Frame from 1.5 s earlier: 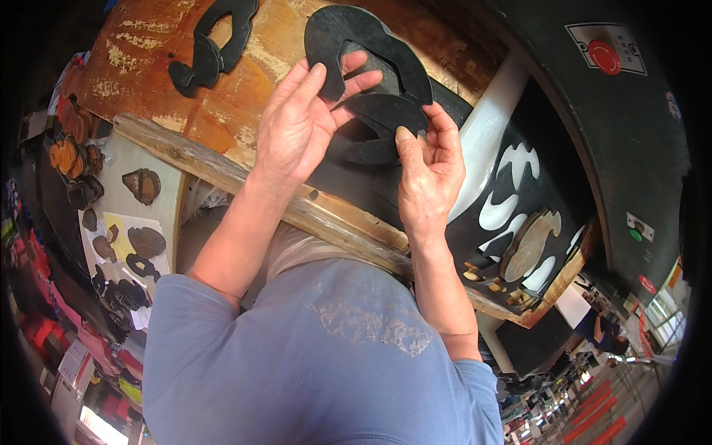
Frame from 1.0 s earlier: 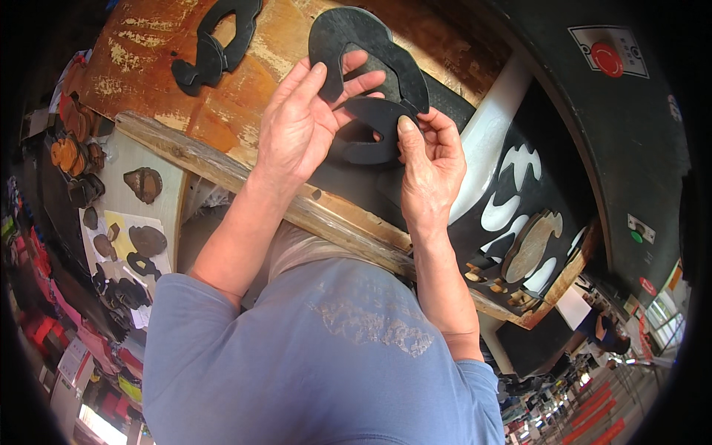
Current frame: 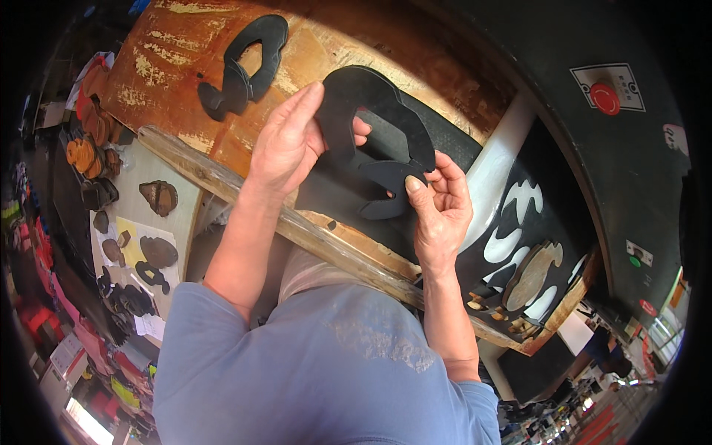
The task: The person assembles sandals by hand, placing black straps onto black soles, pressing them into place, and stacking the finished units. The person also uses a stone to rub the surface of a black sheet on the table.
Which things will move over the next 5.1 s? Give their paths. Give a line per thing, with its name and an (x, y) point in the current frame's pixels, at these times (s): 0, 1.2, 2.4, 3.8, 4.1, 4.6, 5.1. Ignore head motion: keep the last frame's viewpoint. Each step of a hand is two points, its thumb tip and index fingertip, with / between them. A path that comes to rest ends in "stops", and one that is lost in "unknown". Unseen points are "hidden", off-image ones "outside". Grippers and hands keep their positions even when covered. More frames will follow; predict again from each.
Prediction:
black leather cutout: (266, 69) (266, 69) (266, 69) (266, 69) (266, 69) (266, 69) (274, 56)
left hand: (317, 86)/(350, 92) (336, 83)/(340, 71) (341, 81)/(342, 62) (345, 80)/(343, 61) (341, 79)/(340, 57) (326, 73)/(326, 52) (244, 51)/(231, 32)
right hand: (410, 183)/(430, 151) (409, 163)/(422, 140) (388, 166)/(394, 137) (391, 167)/(402, 135) (406, 162)/(417, 133) (429, 148)/(432, 134) (428, 149)/(430, 135)

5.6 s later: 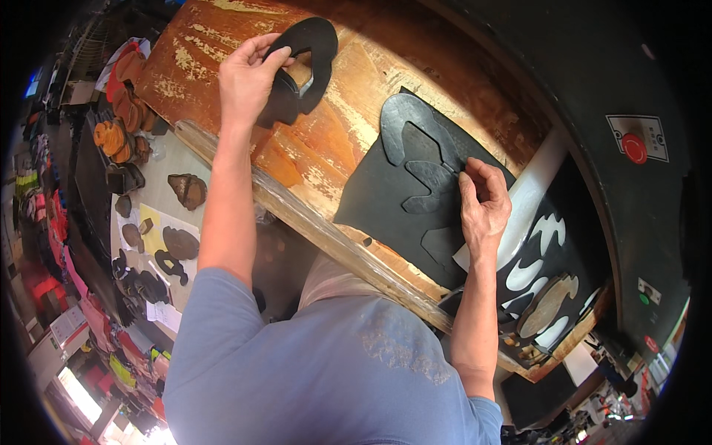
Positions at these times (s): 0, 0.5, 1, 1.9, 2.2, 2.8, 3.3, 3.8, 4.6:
stack of black leather cutouts: (433, 127) (433, 127) (433, 127) (434, 131) (434, 132) (434, 129) (435, 137) (439, 145) (436, 131)
black leather cutout: (319, 62) (341, 62) (359, 49) (435, 126) (434, 128) hidden hidden hidden hidden
left hand: (286, 48)/(281, 35) (292, 53)/(292, 47) (288, 56)/(306, 50) (389, 104)/(385, 92) (395, 113)/(394, 90) (392, 117)/(394, 89) (408, 124)/(414, 97) (414, 125)/(433, 109) (388, 101)/(406, 100)
right hand: (464, 176)/(468, 163) (422, 163)/(433, 144) (354, 101)/(355, 94) (440, 162)/(439, 157) (445, 161)/(461, 135) (439, 171)/(465, 143) (449, 164)/(466, 137) (449, 178)/(460, 144) (448, 180)/(446, 163)

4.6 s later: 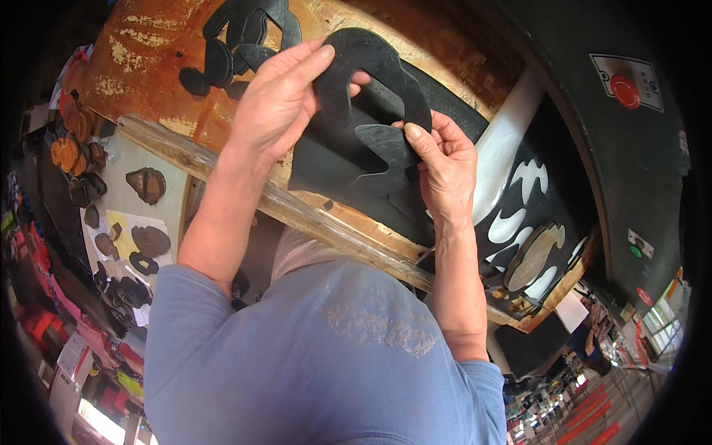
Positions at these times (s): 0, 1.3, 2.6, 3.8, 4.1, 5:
stack of black leather cutouts: (392, 76) (390, 77) (392, 81) (380, 73) (382, 75) (412, 85)
black leather cutout: (285, 22) (285, 22) (285, 22) (283, 17) (288, 20) (368, 69)
left hand: (329, 47)/(352, 45) (314, 47)/(342, 44) (346, 69)/(370, 67) (235, 14)/outside (251, 15)/outside (298, 57)/(306, 40)
right hand: (411, 127)/(407, 110) (413, 140)/(429, 106) (395, 99)/(411, 78) (394, 99)/(408, 80) (394, 99)/(409, 81) (429, 116)/(433, 85)

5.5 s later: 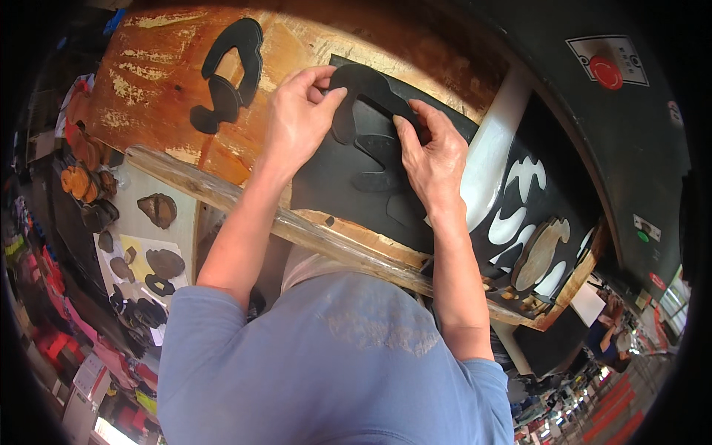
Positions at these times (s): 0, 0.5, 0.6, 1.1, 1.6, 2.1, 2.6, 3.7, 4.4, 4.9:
stack of black leather cutouts: (380, 98) (376, 98) (376, 98) (375, 109) (376, 109) (378, 105) (384, 111) (400, 84) (387, 87) (373, 90)
black leather cutout: (249, 61) (249, 61) (249, 61) (249, 61) (249, 61) (258, 61) (263, 60) (395, 72) hidden hidden
left hand: (340, 92)/(329, 74) (342, 95)/(331, 66) (343, 96)/(333, 67) (340, 105)/(342, 74) (320, 94)/(321, 63) (227, 57)/(215, 37) (210, 65)/(216, 50) (341, 81)/(366, 67) (335, 86)/(342, 63) (336, 82)/(346, 69)
right hand: (396, 121)/(411, 105) (395, 127)/(411, 107) (396, 127)/(410, 108) (389, 130)/(406, 115) (389, 123)/(385, 121) (389, 121)/(388, 118) (407, 128)/(397, 122) (423, 117)/(423, 96) (413, 105)/(419, 93) (400, 104)/(403, 100)

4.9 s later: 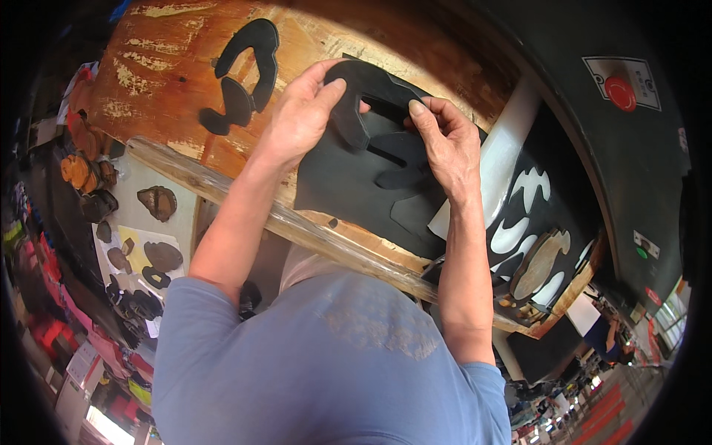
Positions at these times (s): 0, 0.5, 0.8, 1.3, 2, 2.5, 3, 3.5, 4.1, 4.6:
stack of black leather cutouts: (384, 91) (381, 95) (378, 93) (382, 92) (364, 88) (373, 99) (378, 85) (382, 91) (368, 92) (376, 79)
black leather cutout: (266, 65) (266, 65) (271, 60) (272, 55) (356, 79) hidden hidden hidden hidden hidden
black leather cutout: hidden hidden hidden hidden (250, 37) (250, 37) (250, 37) (296, 48) (350, 82) hidden
left hand: (346, 81)/(356, 69) (347, 82)/(354, 58) (243, 46)/(230, 25) (237, 51)/(228, 37) (278, 65)/(300, 46) (326, 111)/(336, 72) (281, 58)/(285, 39) (261, 42)/(268, 40) (301, 90)/(334, 70) (301, 50)/(338, 51)
right hand: (410, 107)/(413, 103) (394, 96)/(396, 90) (396, 94)/(398, 87) (402, 93)/(400, 88) (395, 109)/(389, 83) (385, 125)/(421, 92) (397, 130)/(393, 121) (404, 123)/(390, 125) (386, 131)/(393, 110) (396, 135)/(403, 106)

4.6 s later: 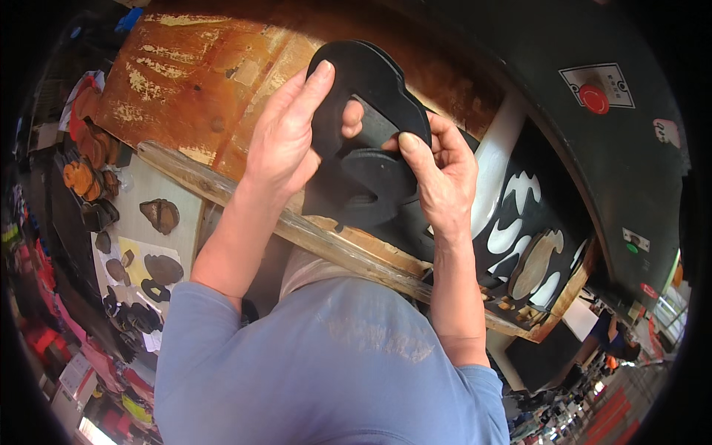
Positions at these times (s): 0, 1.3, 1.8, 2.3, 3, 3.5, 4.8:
stack of black leather cutouts: (384, 93) (379, 119) (402, 110) (415, 79) (432, 99) (420, 132) (458, 151)
left hand: (320, 66)/(351, 69) (336, 109)/(340, 83) (385, 104)/(401, 70) (369, 78)/(390, 74) (375, 151)/(379, 140) (370, 138)/(389, 132) (397, 162)/(425, 161)
right hand: (401, 143)/(405, 118) (392, 155)/(416, 114) (402, 156)/(411, 129) (434, 121)/(423, 114) (433, 136)/(425, 138) (413, 172)/(410, 154) (437, 219)/(444, 164)

